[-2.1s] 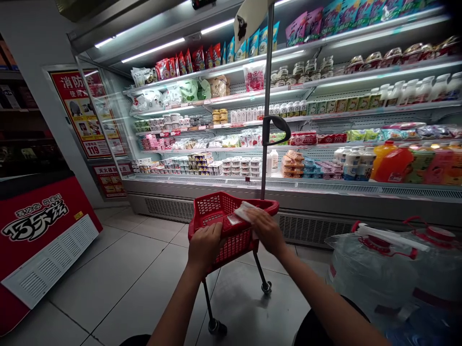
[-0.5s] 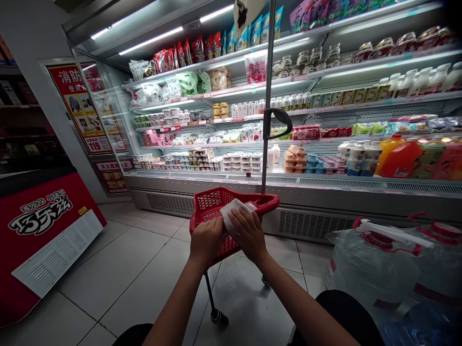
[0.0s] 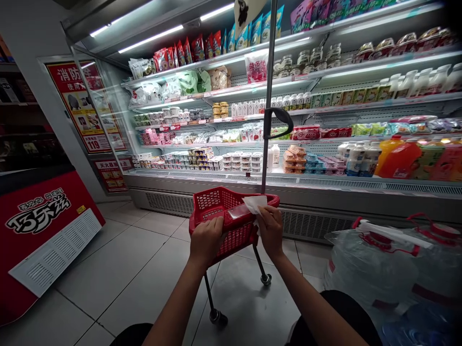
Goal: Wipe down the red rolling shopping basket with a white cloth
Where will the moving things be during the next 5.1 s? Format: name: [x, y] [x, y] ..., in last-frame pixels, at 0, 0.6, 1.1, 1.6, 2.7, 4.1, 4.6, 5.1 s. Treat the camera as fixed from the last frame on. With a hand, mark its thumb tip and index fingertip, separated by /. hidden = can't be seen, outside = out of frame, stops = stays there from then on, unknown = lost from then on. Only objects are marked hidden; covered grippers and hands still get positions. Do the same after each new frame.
red rolling shopping basket: [230, 225] [231, 221] [237, 221] [237, 219] [230, 218] [229, 224] stops
white cloth: [256, 206] [246, 228] [270, 210] [264, 211] [244, 224] [251, 203] [261, 200] [243, 217]
left hand: [224, 230]/[222, 224] [234, 228]/[229, 220] [234, 226]/[243, 212] [233, 229]/[243, 210] [229, 234]/[239, 209] [221, 233]/[232, 212] [212, 235]/[226, 216] [213, 236]/[226, 216]
right hand: [262, 214]/[258, 208] [250, 226]/[249, 227] [273, 207]/[274, 209] [267, 211]/[266, 210] [248, 221]/[248, 221] [257, 215]/[250, 201] [264, 209]/[255, 200] [254, 231]/[246, 220]

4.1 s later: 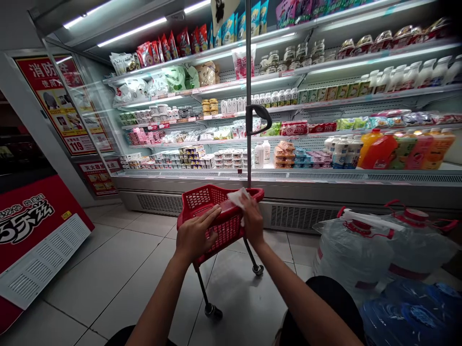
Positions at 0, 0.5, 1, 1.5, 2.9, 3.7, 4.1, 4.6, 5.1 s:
red rolling shopping basket: [218, 221] [217, 222] [215, 222] [212, 222] [211, 222] [220, 226] [229, 229] [236, 233] [234, 234]
white cloth: [239, 199] [249, 195] [232, 213] [211, 209] [221, 228] [228, 221] [230, 223] [231, 226] [240, 232]
left hand: [210, 230]/[221, 209] [201, 232]/[215, 213] [202, 233]/[215, 213] [203, 235]/[213, 215] [216, 229]/[217, 222] [194, 223]/[202, 225] [212, 230]/[213, 231] [201, 230]/[204, 226] [197, 233]/[200, 226]
right hand: [246, 210]/[238, 197] [252, 204]/[243, 196] [243, 226]/[234, 215] [224, 217]/[214, 207] [235, 234]/[225, 225] [233, 221]/[225, 216] [233, 223]/[226, 217] [236, 227]/[230, 221] [245, 232]/[238, 225]

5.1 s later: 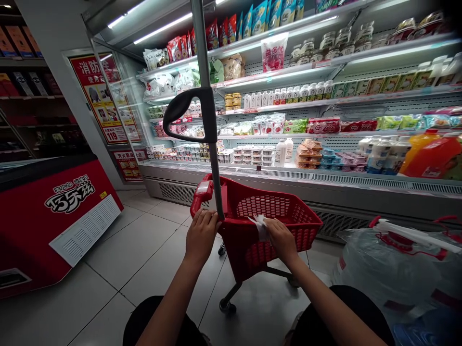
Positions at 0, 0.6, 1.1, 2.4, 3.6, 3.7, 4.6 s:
red rolling shopping basket: [256, 227] [253, 226] [254, 221] [247, 210] [243, 203] [242, 203] [247, 199]
white cloth: [260, 226] [251, 224] [230, 225] [238, 217] [243, 216] [252, 220] [263, 217]
left hand: [220, 221]/[222, 215] [219, 223]/[219, 214] [225, 222]/[227, 211] [233, 218]/[234, 215] [224, 212]/[227, 208] [224, 212]/[227, 209] [229, 209]/[232, 207]
right hand: [265, 227]/[258, 219] [258, 227]/[250, 218] [233, 221]/[227, 214] [244, 217]/[238, 212] [246, 215]/[243, 214] [257, 216]/[254, 215] [267, 215]/[264, 215]

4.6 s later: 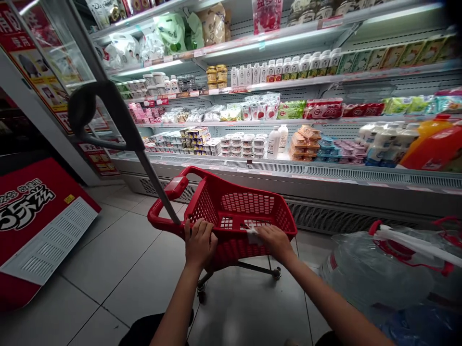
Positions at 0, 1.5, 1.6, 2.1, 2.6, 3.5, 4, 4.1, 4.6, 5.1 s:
red rolling shopping basket: [235, 216] [226, 212] [227, 212] [223, 211] stops
white cloth: [253, 235] [256, 239] [248, 238] [253, 252] [263, 234] [246, 254] [254, 240] [260, 247] [261, 236] [263, 237]
left hand: [211, 233]/[215, 229] [240, 229]/[238, 220] [242, 229]/[242, 220] [233, 230]/[231, 227] [229, 233]/[233, 225] [227, 239]/[232, 227] [226, 240]/[230, 230] stops
right hand: [258, 233]/[255, 231] [265, 243]/[254, 230] [253, 239]/[244, 226] [263, 254]/[252, 246] [270, 241]/[261, 230] [255, 260]/[243, 251] [263, 246]/[252, 238] [254, 259]/[241, 251] [263, 251]/[259, 233] [269, 247]/[258, 232]

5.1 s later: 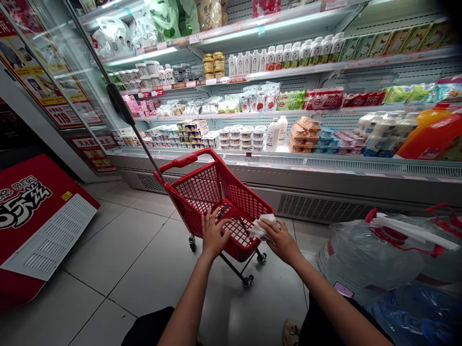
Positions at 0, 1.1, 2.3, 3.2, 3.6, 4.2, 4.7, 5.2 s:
white cloth: [263, 227] [258, 222] [266, 219] [252, 235] [248, 244] [262, 225] [262, 221] [258, 223]
left hand: [226, 230]/[231, 223] [224, 231]/[230, 227] [224, 231]/[229, 229] [218, 232]/[223, 232] [220, 232]/[225, 232] [218, 233]/[224, 233] [216, 235]/[221, 235] [214, 234]/[220, 235]
right hand: [269, 236]/[257, 222] [269, 214]/[258, 217] [275, 229]/[264, 213] [261, 245]/[246, 231] [264, 257]/[242, 243] [267, 243]/[255, 228] [271, 232]/[260, 220] [268, 232]/[260, 223]

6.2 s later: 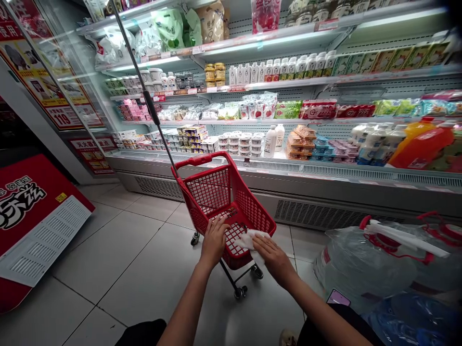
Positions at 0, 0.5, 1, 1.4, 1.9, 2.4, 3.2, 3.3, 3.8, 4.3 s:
white cloth: [253, 242] [260, 234] [264, 230] [244, 249] [242, 247] [242, 244] [246, 248] [247, 241] [237, 255] [227, 237]
left hand: [222, 234]/[230, 231] [228, 237]/[236, 233] [227, 238]/[235, 236] [225, 239]/[233, 236] [229, 238]/[233, 227] [234, 252]/[236, 235] [235, 259]/[236, 240] [232, 261]/[235, 243] [217, 263]/[225, 262] [219, 250]/[208, 231]
right hand: [267, 251]/[250, 240] [273, 242]/[260, 232] [278, 236]/[265, 228] [261, 254]/[247, 248] [251, 257]/[238, 250] [256, 252]/[243, 246] [259, 254]/[246, 249] [260, 241]/[247, 236] [246, 261]/[235, 261] [236, 242]/[226, 238]

